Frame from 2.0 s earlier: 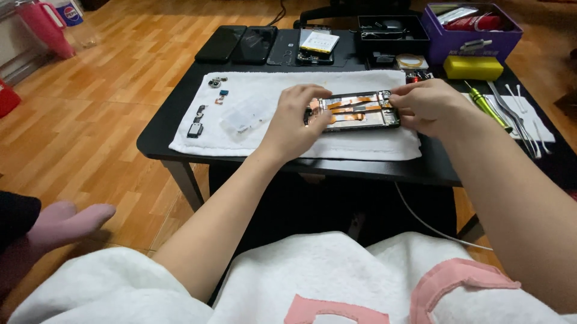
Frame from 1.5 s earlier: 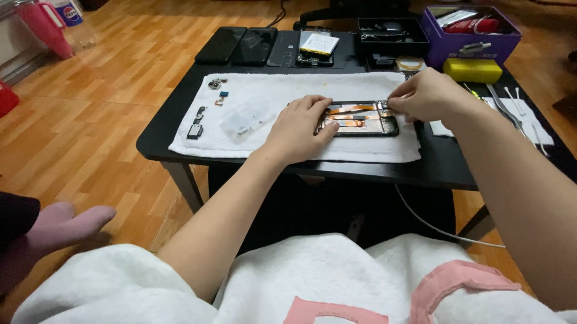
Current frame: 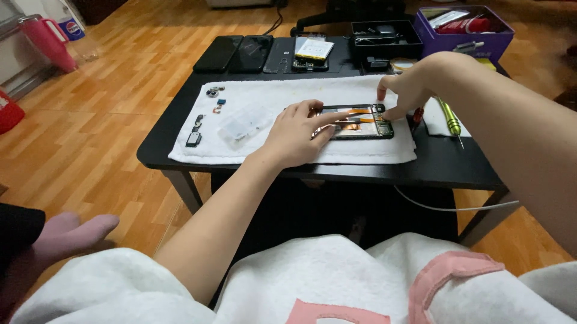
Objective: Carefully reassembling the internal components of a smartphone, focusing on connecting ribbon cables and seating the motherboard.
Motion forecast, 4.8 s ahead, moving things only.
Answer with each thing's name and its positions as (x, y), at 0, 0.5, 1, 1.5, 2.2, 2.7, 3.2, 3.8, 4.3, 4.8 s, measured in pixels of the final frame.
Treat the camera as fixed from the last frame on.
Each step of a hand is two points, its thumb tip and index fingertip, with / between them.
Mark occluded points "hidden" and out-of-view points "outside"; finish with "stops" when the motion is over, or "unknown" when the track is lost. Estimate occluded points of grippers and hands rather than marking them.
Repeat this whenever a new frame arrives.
left hand: (331, 128)/(346, 115) (333, 130)/(346, 115) (378, 121)/(368, 97) (384, 127)/(365, 104) (383, 128)/(365, 104) (383, 133)/(381, 124) (383, 133)/(377, 125) (378, 134)/(372, 129) (377, 131)/(376, 124) (368, 132)/(371, 127)

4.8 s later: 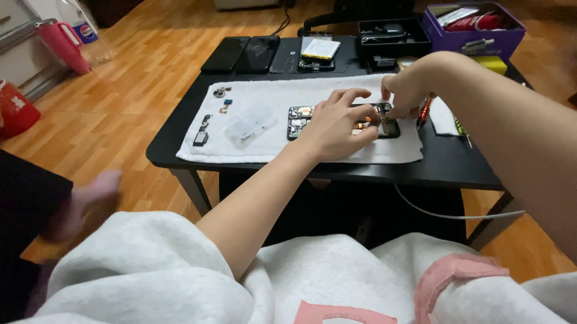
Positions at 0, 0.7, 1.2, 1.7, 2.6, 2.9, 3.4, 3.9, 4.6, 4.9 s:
left hand: (374, 130)/(377, 126) (374, 134)/(381, 122) (377, 128)/(381, 126) (375, 128)/(377, 123) (379, 129)/(369, 128) (379, 128)/(371, 127) (378, 128)/(371, 126) (364, 125)/(368, 127) (353, 116)/(359, 122) (349, 113)/(352, 122)
right hand: (390, 120)/(385, 103) (393, 119)/(386, 102) (390, 120)/(387, 102) (388, 121)/(387, 100) (395, 120)/(391, 126) (390, 117)/(392, 122) (387, 115)/(392, 122) (386, 116)/(393, 117) stops

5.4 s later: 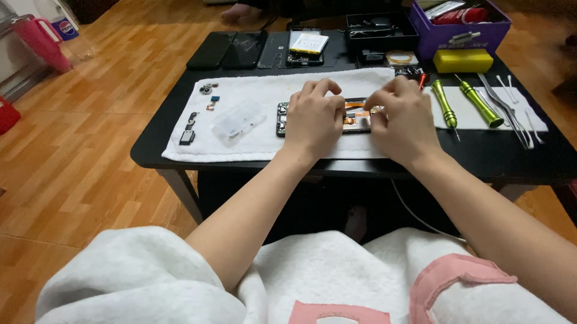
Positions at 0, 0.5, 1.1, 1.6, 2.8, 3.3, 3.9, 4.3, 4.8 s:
small camera module with round lens: (206, 89) (206, 89) (206, 89) (206, 89) (206, 89) (203, 88) (206, 79) (279, 86) (292, 109)
left hand: (339, 109)/(341, 118) (341, 111)/(343, 120) (338, 110)/(344, 118) (211, 105)/(226, 93) (186, 79)/(200, 72) (206, 94)/(199, 85) (214, 82)/(203, 80) (284, 88)/(277, 89) (296, 109)/(287, 109)
right hand: (379, 115)/(372, 112) (363, 118)/(357, 116) (360, 121)/(356, 118) (359, 120)/(356, 118) (357, 121)/(352, 121) (354, 122)/(357, 118) (354, 117)/(357, 104) (424, 74)/(401, 76) (432, 72)/(404, 78)

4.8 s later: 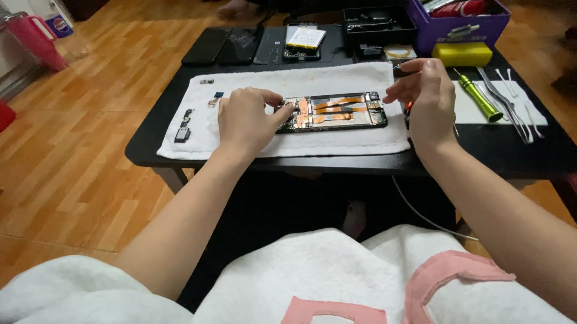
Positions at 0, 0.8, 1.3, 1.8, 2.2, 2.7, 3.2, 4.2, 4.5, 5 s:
left hand: (292, 104)/(283, 105) (295, 110)/(287, 112) (292, 113)/(295, 107) (290, 107)/(296, 104) (272, 112)/(294, 112) (277, 113)/(296, 109) (259, 112)/(284, 110) (269, 110)/(287, 110) (275, 121)/(292, 120) (278, 122)/(296, 118)
right hand: (430, 64)/(401, 71) (417, 70)/(393, 82) (411, 72)/(392, 83) (406, 77)/(391, 83) (404, 75)/(388, 84) (400, 79)/(385, 87) (399, 81)/(383, 90) (397, 83)/(381, 95) stops

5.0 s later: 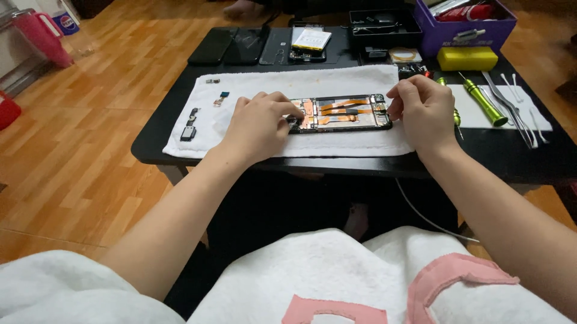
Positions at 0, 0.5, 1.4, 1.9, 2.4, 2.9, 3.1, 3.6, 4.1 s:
black and silver loudspeaker module: (189, 128) (189, 128) (189, 128) (189, 128) (189, 128) (193, 126) (191, 127) (190, 122) (219, 96)
left hand: (284, 122)/(301, 118) (291, 119)/(303, 123) (285, 121)/(299, 111) (280, 122)/(301, 111) (256, 113)/(269, 79) (192, 118)/(185, 91) (192, 119)/(186, 93) (197, 113)/(190, 94) (221, 80)/(221, 64)
right hand: (403, 86)/(386, 98) (402, 85)/(386, 98) (402, 87)/(386, 99) (402, 88)/(386, 99) (415, 78)/(393, 90) (423, 76)/(402, 88) (418, 78)/(396, 89) (408, 81)/(392, 97) (411, 81)/(394, 95)

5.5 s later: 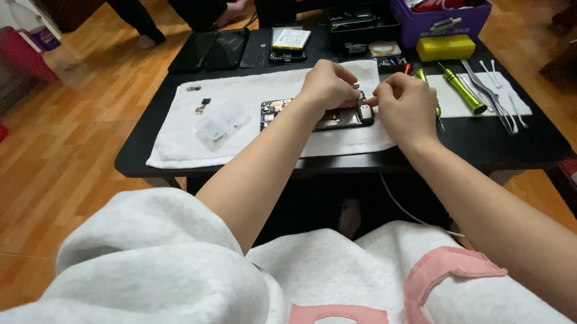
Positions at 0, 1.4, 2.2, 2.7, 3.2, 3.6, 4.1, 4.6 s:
left hand: (360, 102)/(356, 84) (348, 99)/(348, 90) (331, 101)/(351, 91) (346, 104)/(355, 99) (353, 106)/(355, 102) (351, 106)/(352, 98) (353, 106)/(352, 93) (347, 104)/(347, 96)
right hand: (383, 89)/(373, 93) (365, 109)/(359, 107) (364, 111)/(359, 110) (365, 112)/(360, 111) (366, 115)/(363, 114) (366, 116)/(362, 103) (363, 120)/(355, 107) (364, 118)/(355, 102)

